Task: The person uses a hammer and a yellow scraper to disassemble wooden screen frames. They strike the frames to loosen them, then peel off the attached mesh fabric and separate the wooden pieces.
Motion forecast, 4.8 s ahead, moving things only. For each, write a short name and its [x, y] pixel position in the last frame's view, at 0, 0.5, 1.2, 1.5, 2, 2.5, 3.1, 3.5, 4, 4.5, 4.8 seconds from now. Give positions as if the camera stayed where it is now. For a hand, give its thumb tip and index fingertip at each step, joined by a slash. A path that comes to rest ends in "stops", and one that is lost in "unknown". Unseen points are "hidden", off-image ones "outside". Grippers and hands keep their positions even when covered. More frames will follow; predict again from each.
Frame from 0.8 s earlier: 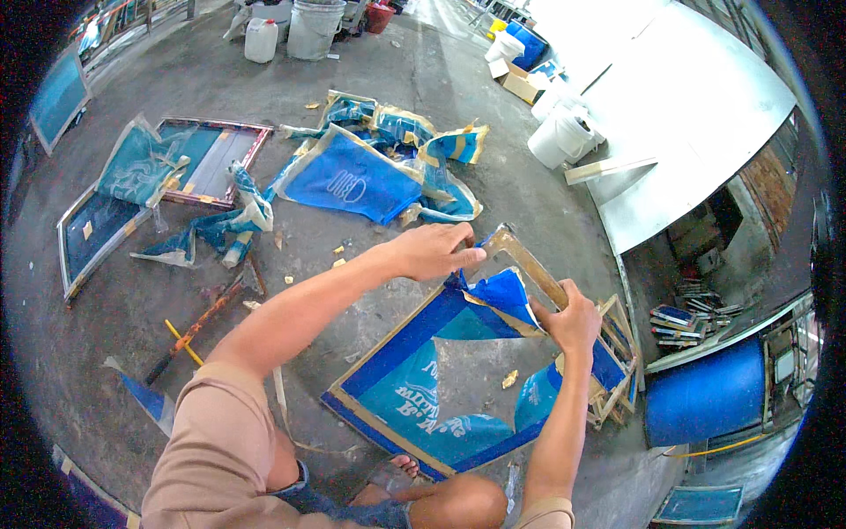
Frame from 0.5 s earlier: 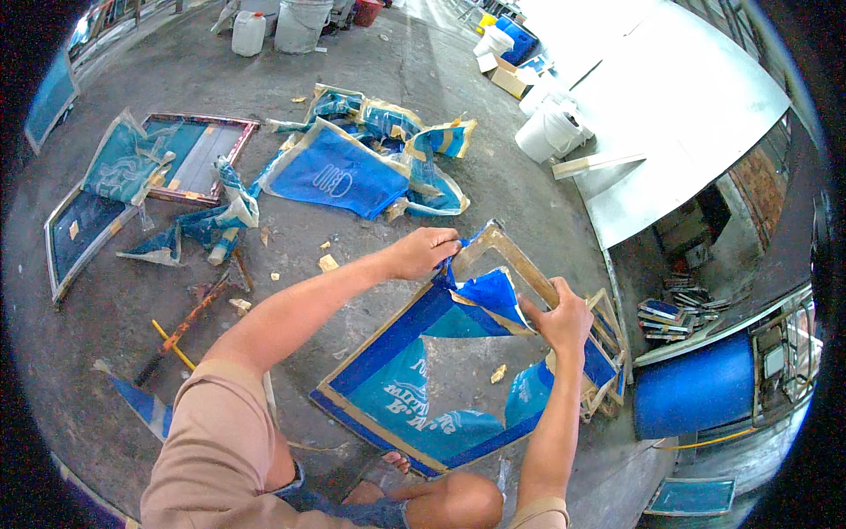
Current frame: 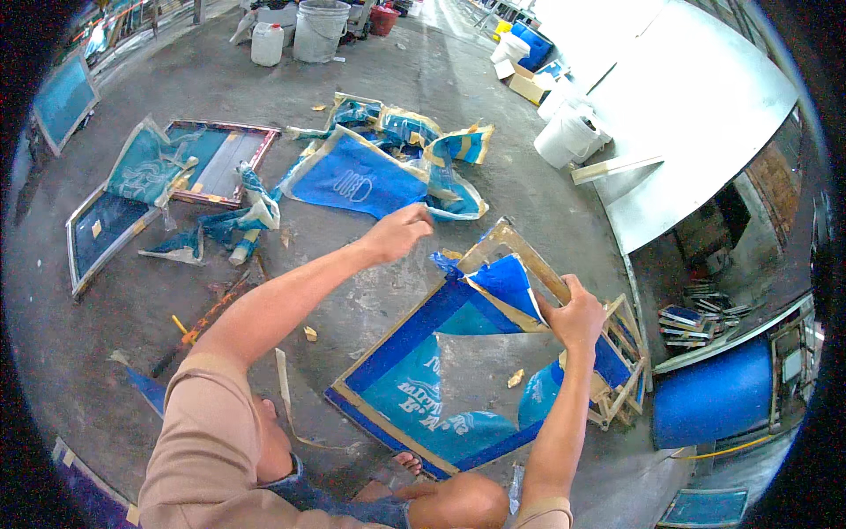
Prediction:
wooden screen frame: [478, 350] [479, 350] [481, 352] [486, 354] [476, 352] [556, 322] [476, 408] [466, 401] [461, 396] [460, 391] [430, 387]
blue mesh with white lettering: [443, 366] [445, 368] [448, 369] [449, 374] [467, 378] [537, 337] [458, 400] [452, 387] [436, 387] [451, 377] [393, 395]
left hand: [437, 232]/[434, 235] [450, 288]/[451, 289] [467, 283]/[491, 263] [461, 318]/[474, 308] [458, 403]/[450, 389] [537, 258]/[531, 274] [527, 415]/[508, 422] [460, 418]/[442, 420] [478, 343]/[496, 343] [453, 341]/[466, 342] [331, 431]/[330, 426]
right hand: [531, 295]/[561, 286] [534, 293]/[561, 288] [526, 297]/[557, 284] [535, 283]/[555, 295] [529, 280]/[548, 286] [656, 332]/[659, 342] [572, 432]/[584, 424] [545, 358]/[536, 372] [538, 360]/[530, 374] [494, 307]/[489, 325] [491, 310]/[486, 328]

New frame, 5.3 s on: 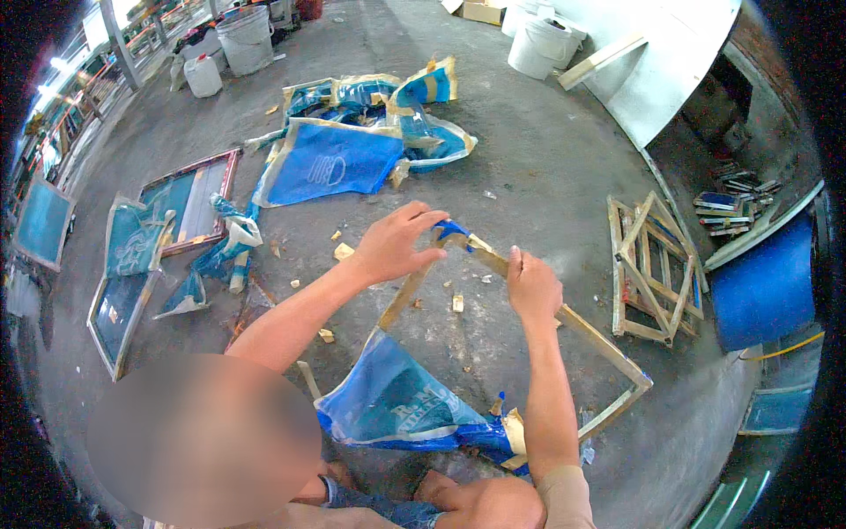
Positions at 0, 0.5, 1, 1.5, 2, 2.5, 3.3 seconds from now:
left hand: [437, 254]/[441, 217] [444, 248]/[446, 223] [436, 236]/[437, 231] [445, 245]/[442, 241] [432, 250]/[429, 241] [434, 248]/[433, 239] [443, 235]/[435, 233]
right hand: [515, 251]/[520, 270] [512, 258]/[520, 273] [478, 272]/[497, 256] [483, 264]/[487, 242] [482, 268]/[485, 243] stops

